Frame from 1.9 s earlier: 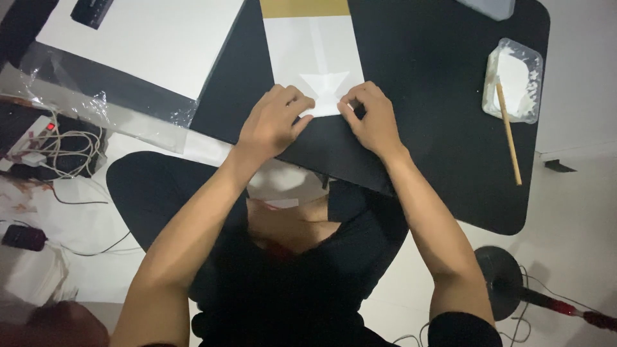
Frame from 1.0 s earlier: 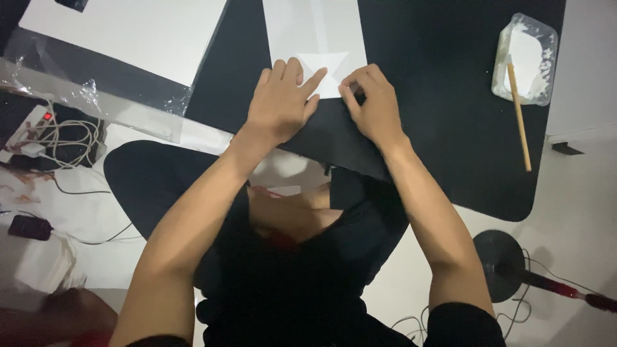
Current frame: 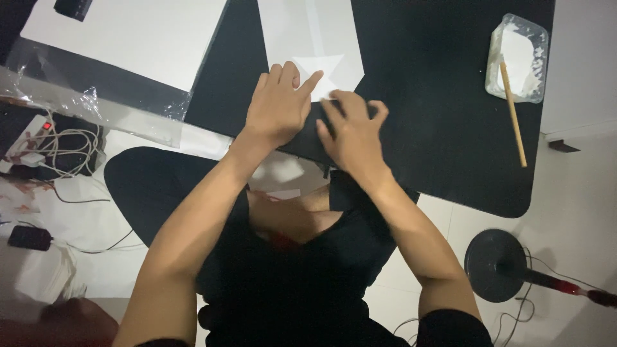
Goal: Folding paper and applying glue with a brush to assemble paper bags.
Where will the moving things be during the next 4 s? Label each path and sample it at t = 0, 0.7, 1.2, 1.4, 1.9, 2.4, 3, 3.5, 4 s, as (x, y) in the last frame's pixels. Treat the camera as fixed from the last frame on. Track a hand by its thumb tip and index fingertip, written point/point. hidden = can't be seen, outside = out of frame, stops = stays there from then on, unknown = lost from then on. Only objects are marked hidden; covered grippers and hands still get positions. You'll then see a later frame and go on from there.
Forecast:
left hand: (307, 96)/(317, 71) (302, 97)/(316, 75) (312, 137)/(322, 128) (308, 157)/(317, 148) (266, 171)/(272, 163) (259, 197)/(264, 188) (288, 209)/(292, 197) (293, 211)/(297, 196) (300, 112)/(297, 104)
right hand: (322, 125)/(324, 100) (331, 120)/(328, 95) (334, 120)/(325, 102) (336, 119)/(325, 101) (336, 119)/(325, 101) (334, 119)/(325, 103) (334, 119)/(326, 102) (335, 118)/(329, 103) (453, 125)/(478, 115)

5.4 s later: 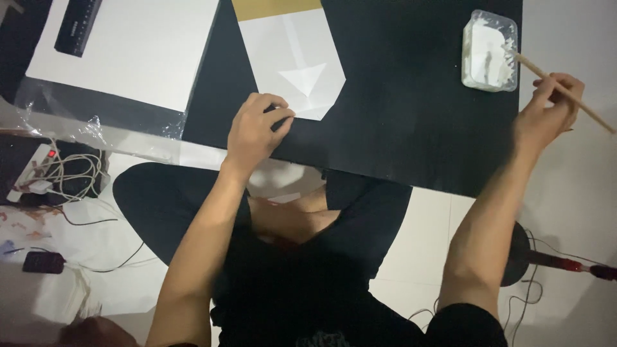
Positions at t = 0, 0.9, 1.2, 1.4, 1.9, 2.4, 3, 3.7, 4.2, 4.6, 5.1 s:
white paper bag with gold band: (289, 54) (288, 59) (289, 58) (288, 57) (286, 57) (287, 60) (287, 57) (295, 73) (299, 81) stops
wooden-handled glue brush: (562, 90) (550, 79) (559, 79) (508, 102) (432, 132) (430, 138) (432, 140) (422, 132) (411, 133) (412, 132) (417, 125)
left hand: (288, 120)/(291, 116) (291, 122)/(295, 115) (290, 120)/(294, 115) (291, 124)/(293, 118) (295, 126)/(296, 120) (296, 128)/(296, 125) (298, 124)/(296, 121) stops
right hand: (552, 78)/(552, 76) (542, 71)/(540, 68) (574, 86)/(563, 79) (522, 111)/(516, 111) (450, 134)/(440, 135) (454, 139)/(441, 136) (452, 141)/(439, 138) (431, 127)/(430, 124) (413, 122)/(411, 121) (407, 120)/(404, 119) (409, 116)/(406, 113)

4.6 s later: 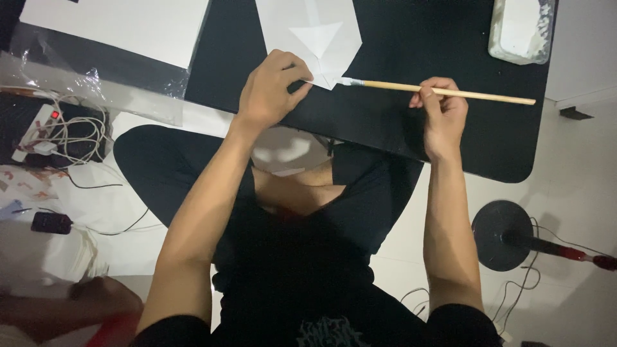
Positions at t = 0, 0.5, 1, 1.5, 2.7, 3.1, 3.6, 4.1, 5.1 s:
wooden-handled glue brush: (436, 92) (446, 83) (448, 81) (450, 82) (454, 74) (452, 77) stops
right hand: (425, 87)/(421, 86) (427, 82)/(425, 78) (425, 83)/(424, 76) (424, 86)/(424, 78) (435, 70)/(435, 73) (429, 73)/(429, 76) (429, 75)/(430, 77) (423, 79)/(424, 83) (428, 76)/(428, 78)

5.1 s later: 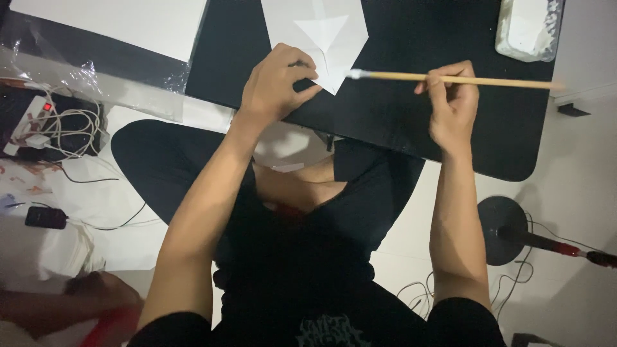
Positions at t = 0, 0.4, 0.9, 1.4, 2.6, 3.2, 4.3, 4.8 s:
white paper bag with gold band: (315, 35) (314, 32) (309, 5) (306, 2) (306, 6) outside (312, 4) (313, 3)
wooden-handled glue brush: (455, 79) (461, 79) (575, 73) (575, 62) (596, 61) (499, 66) (483, 75) (482, 75)
left hand: (315, 85)/(314, 76) (315, 87)/(313, 76) (300, 76)/(301, 70) (295, 79)/(297, 76) (296, 80)/(299, 78) (304, 82)/(301, 80) (301, 80)/(300, 74) (303, 79)/(303, 74)
right hand: (433, 74)/(434, 77) (444, 75)/(444, 75) (568, 59)/(567, 59) (567, 53)/(567, 51) (589, 47)/(587, 45) (514, 66)/(503, 67) (504, 75)/(490, 77) (504, 73)/(486, 75)

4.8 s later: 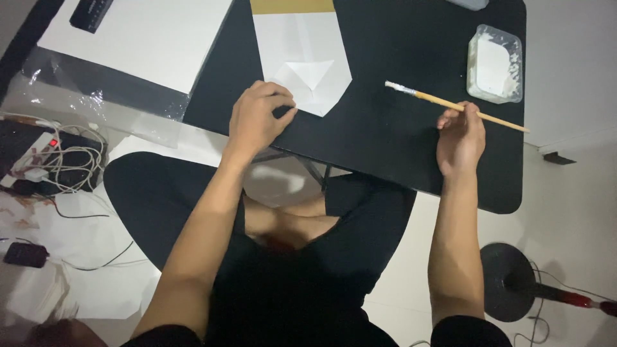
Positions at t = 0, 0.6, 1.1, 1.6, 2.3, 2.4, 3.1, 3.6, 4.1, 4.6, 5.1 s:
white paper bag with gold band: (302, 48) (306, 61) (308, 70) (310, 71) (310, 71) (310, 72) (309, 72) stops
wooden-handled glue brush: (456, 107) (446, 68) (419, 69) (409, 72) (412, 73) (411, 75) (423, 88) (414, 92) (403, 99) (424, 99) (389, 71)
left hand: (294, 111)/(294, 106) (296, 113)/(297, 110) (297, 110)/(286, 109) (299, 111)/(286, 112) (298, 110)/(286, 112) (299, 109)/(287, 111) (298, 108)/(286, 109) (301, 114)/(292, 96) (301, 108)/(294, 81) (302, 107)/(294, 83) (300, 109)/(292, 74)
right hand: (474, 105)/(459, 107) (436, 63)/(431, 65) (399, 72)/(395, 73) (384, 74)/(382, 75) (381, 77)/(382, 78) (383, 78)/(383, 78) (393, 93)/(388, 89) (380, 99)/(375, 92) (368, 106)/(362, 98) (383, 107)/(380, 100) (367, 77)/(361, 75)

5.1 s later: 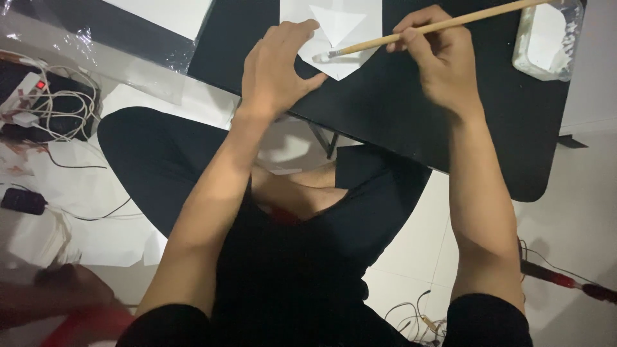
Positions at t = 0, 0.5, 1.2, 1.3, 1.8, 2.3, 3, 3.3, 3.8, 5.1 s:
white paper bag with gold band: (333, 28) (333, 31) (334, 30) (335, 30) (334, 32) (336, 31) (334, 34) (334, 35) (333, 36) outside
wooden-handled glue brush: (434, 28) (463, 42) (436, 39) (438, 43) (474, 58) (439, 53) (477, 73) (474, 96) (458, 113) (545, 89)
right hand: (405, 33)/(399, 30) (416, 48)/(412, 49) (391, 44)/(387, 42) (391, 48)/(386, 46) (414, 60)/(409, 57) (389, 57)/(383, 50) (427, 69)/(419, 65) (438, 82)/(434, 78) (415, 101)/(407, 100) (546, 88)/(549, 80)

